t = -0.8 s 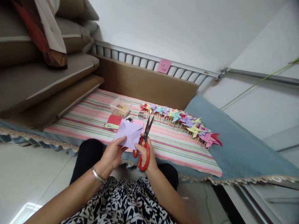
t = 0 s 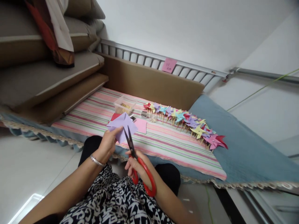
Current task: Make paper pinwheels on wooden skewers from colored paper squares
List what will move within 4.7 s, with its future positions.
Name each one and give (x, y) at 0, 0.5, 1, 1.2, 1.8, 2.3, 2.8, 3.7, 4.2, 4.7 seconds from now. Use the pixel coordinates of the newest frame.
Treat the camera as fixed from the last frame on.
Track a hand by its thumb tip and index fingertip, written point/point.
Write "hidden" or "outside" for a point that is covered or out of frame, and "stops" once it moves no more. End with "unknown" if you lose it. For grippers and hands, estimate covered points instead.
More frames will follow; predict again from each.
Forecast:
purple paper square: (123, 127) (123, 126) (123, 126) (123, 126) (123, 126) (122, 125) (121, 125) (129, 133) (127, 135) (122, 126)
red-handled scissors: (136, 160) (135, 163) (136, 163) (136, 162) (135, 160) (135, 160) (134, 159) (144, 138) (142, 134) (135, 161)
left hand: (124, 126)/(122, 124) (123, 126)/(122, 124) (124, 126)/(122, 125) (124, 126)/(123, 125) (124, 126)/(123, 125) (122, 125)/(121, 124) (121, 125)/(121, 123) (129, 133)/(129, 130) (128, 133)/(128, 130) (122, 126)/(120, 122)
right hand: (130, 156)/(126, 153) (127, 159)/(126, 160) (128, 159)/(126, 160) (127, 158)/(126, 157) (126, 159)/(126, 157) (126, 159)/(126, 157) (126, 159)/(125, 156) (134, 140)/(140, 132) (136, 140)/(136, 128) (129, 155)/(123, 156)

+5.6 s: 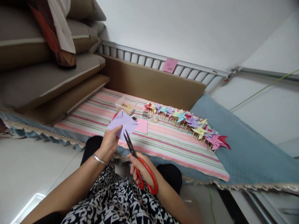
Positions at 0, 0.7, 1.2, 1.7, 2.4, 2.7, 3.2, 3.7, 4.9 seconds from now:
purple paper square: (123, 124) (123, 124) (123, 124) (121, 125) (124, 126) (126, 128) (135, 126) (142, 128) (137, 125)
red-handled scissors: (137, 161) (137, 159) (136, 159) (135, 161) (166, 142) (167, 138) stops
left hand: (123, 125)/(122, 121) (124, 125)/(122, 123) (124, 125)/(123, 123) (122, 125)/(120, 123) (125, 126)/(123, 122) (126, 127)/(125, 123) (135, 126)/(133, 123) (142, 125)/(139, 123) (134, 125)/(135, 121)
right hand: (130, 155)/(127, 157) (127, 156)/(127, 154) (127, 157)/(127, 155) (128, 161)/(127, 154) (166, 143)/(166, 137) (158, 134)/(158, 131) (141, 125)/(140, 126) (146, 126)/(144, 126) (141, 134)/(138, 132)

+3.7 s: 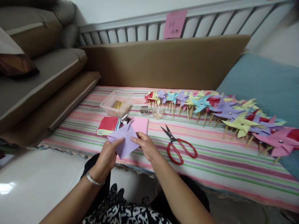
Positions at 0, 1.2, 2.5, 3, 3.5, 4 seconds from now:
purple paper square: (126, 141) (119, 137) (125, 137) (125, 139) (124, 139) (126, 143)
left hand: (125, 138)/(124, 133) (114, 137)/(116, 132) (126, 139)/(125, 137) (126, 141)/(126, 138) (128, 143)/(125, 139) (127, 144)/(124, 138)
right hand: (130, 138)/(130, 136) (125, 151)/(119, 150) (128, 142)/(127, 145) (129, 142)/(128, 144) (128, 142)/(128, 145) (132, 138)/(136, 131)

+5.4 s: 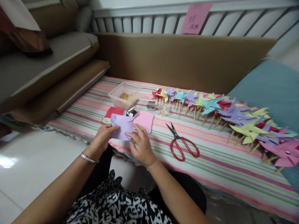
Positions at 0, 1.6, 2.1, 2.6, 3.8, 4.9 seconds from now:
purple paper square: (122, 127) (132, 133) (132, 134) (133, 140) (137, 136) (123, 131)
left hand: (122, 127)/(119, 128) (132, 138)/(131, 138) (132, 139)/(130, 138) unknown
right hand: (133, 141)/(126, 134) (133, 137)/(131, 138) (135, 138)/(133, 139) (133, 143)/(134, 128) (137, 134)/(141, 125) (133, 140)/(125, 138)

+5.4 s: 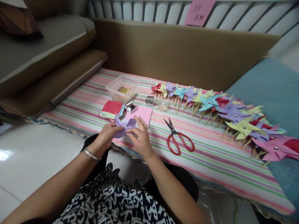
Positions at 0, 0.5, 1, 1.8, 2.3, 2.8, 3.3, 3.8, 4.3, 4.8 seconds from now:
purple paper square: (124, 127) (127, 128) (127, 129) (127, 131) (128, 134) (129, 140) (134, 130) (129, 131) stops
left hand: (126, 128)/(124, 127) (130, 130)/(128, 128) (130, 131)/(128, 131) (130, 133)/(129, 131) (128, 136)/(128, 134) (130, 142)/(130, 140) (133, 132)/(133, 129) (130, 130)/(129, 128) (129, 130)/(128, 128) (128, 132)/(129, 129)
right hand: (128, 132)/(126, 133) (130, 131)/(129, 133) (131, 132)/(130, 133) (131, 133)/(130, 134) (133, 132)/(133, 123) (131, 140)/(127, 129) (135, 130)/(138, 121) (135, 126)/(134, 125) (133, 129)/(132, 132) (131, 130)/(132, 133)

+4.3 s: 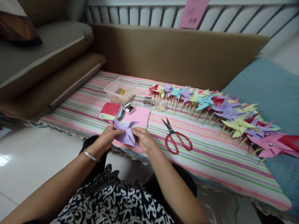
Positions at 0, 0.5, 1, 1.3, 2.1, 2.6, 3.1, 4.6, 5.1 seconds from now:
purple paper square: (126, 133) (125, 133) (125, 134) (124, 132) (118, 128) (123, 130) (123, 132) stops
left hand: (127, 131)/(126, 129) (126, 132)/(127, 129) (125, 133)/(126, 129) (123, 130)/(124, 128) (119, 129)/(119, 127) (126, 131)/(125, 130) (127, 132)/(126, 130) (128, 133)/(127, 132) (129, 133)/(128, 132)
right hand: (130, 129)/(130, 132) (129, 130)/(130, 133) (128, 131)/(129, 134) (130, 129)/(130, 130) (125, 137)/(122, 138) (127, 133)/(126, 135) stops

